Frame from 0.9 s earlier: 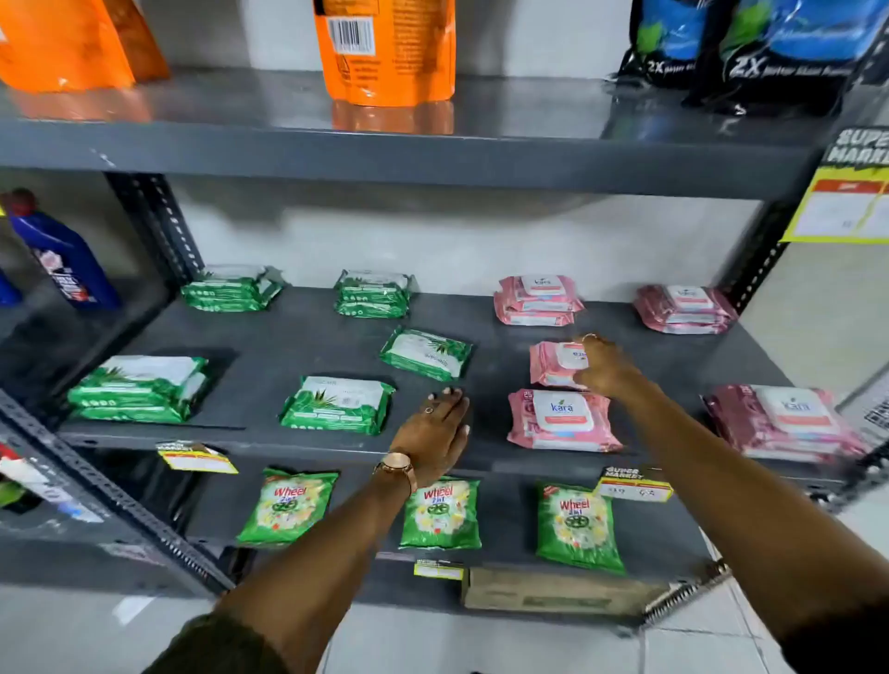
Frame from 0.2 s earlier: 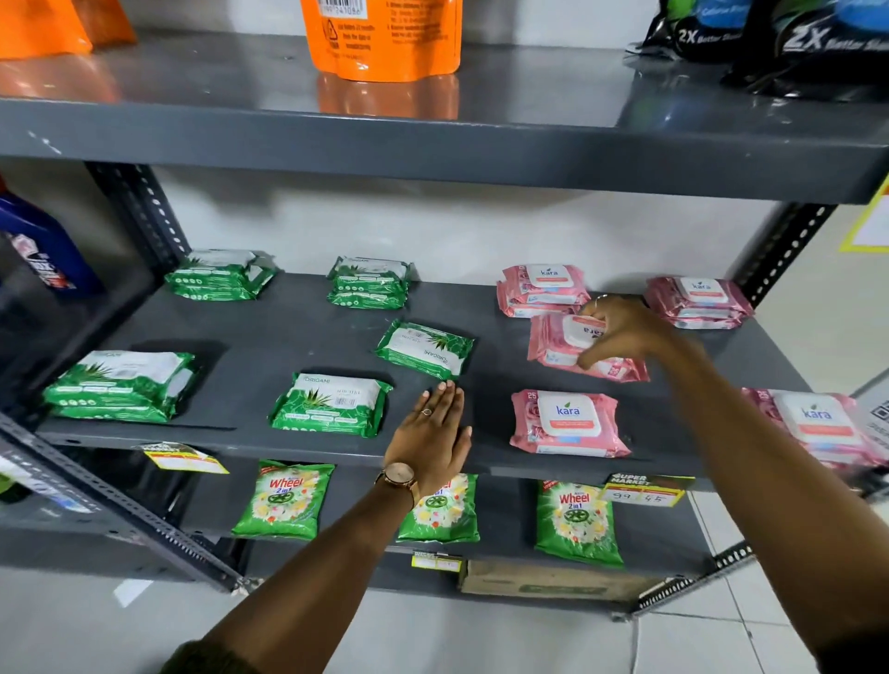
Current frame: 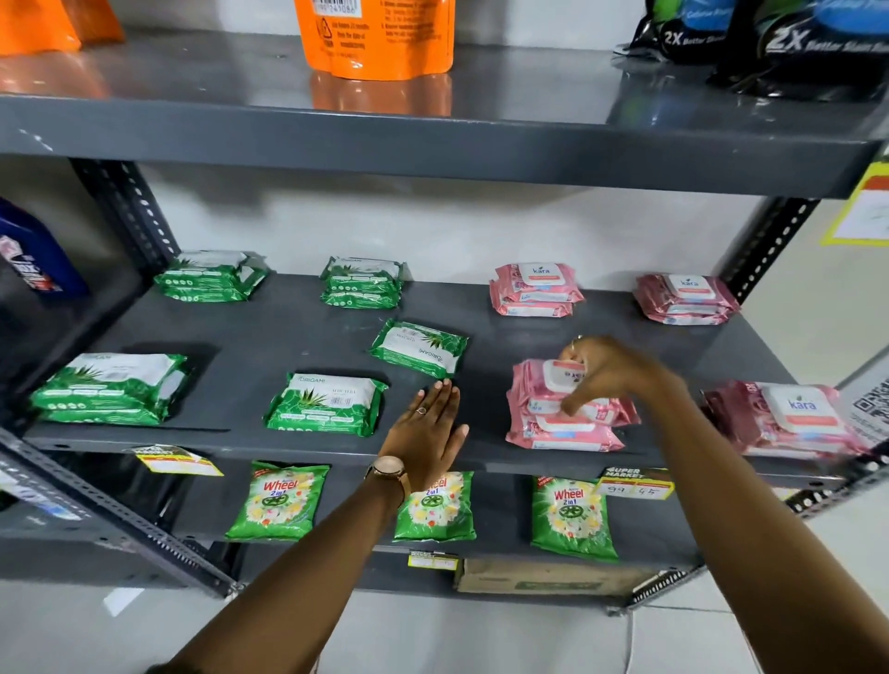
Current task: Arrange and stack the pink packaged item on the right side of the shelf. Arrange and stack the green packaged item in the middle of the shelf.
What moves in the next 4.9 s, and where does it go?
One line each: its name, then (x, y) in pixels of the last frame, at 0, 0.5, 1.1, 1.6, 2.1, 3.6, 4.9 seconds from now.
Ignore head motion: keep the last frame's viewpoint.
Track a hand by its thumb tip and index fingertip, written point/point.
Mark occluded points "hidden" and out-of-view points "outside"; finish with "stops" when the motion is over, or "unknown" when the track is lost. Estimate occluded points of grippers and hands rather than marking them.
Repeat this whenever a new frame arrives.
green and white wipes pack: (420, 347) (420, 347) (420, 347) (420, 347) (420, 347) (318, 389) (300, 391)
left hand: (463, 424)/(454, 384) (463, 425)/(453, 384) (463, 424)/(453, 384) (463, 424)/(453, 384) (460, 431)/(450, 380) (266, 396)/(265, 351) (257, 403)/(257, 355)
right hand: (563, 417)/(564, 383) (547, 404)/(570, 389) (592, 403)/(538, 360) (553, 420)/(573, 385) (535, 402)/(562, 342) (311, 407)/(327, 335) (289, 414)/(326, 376)

